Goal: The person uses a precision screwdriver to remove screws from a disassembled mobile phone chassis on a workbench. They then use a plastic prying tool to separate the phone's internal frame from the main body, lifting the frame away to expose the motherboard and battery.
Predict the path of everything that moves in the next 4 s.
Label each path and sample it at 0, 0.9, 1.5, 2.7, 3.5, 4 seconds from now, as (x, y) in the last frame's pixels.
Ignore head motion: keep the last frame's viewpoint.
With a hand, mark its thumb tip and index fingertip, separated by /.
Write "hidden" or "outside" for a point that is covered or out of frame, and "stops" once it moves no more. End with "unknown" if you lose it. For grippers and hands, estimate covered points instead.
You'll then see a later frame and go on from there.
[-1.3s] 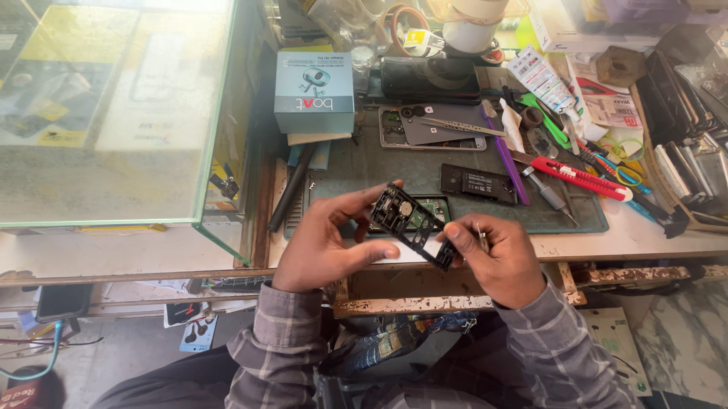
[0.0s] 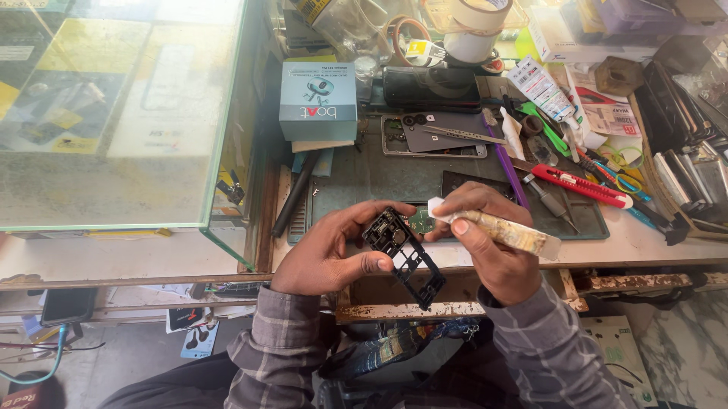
black plastic phone frame: (404, 257) (402, 257) (402, 257) (404, 255) (403, 252) (391, 237)
flat prying tool with taped handle: (496, 229) (458, 216) (457, 215) (461, 218) (460, 226) (425, 266)
right hand: (459, 220)/(439, 209) (425, 214)/(429, 202) (422, 215)/(427, 204) (426, 218)/(431, 206) (421, 223)/(430, 208) (397, 249)/(399, 230)

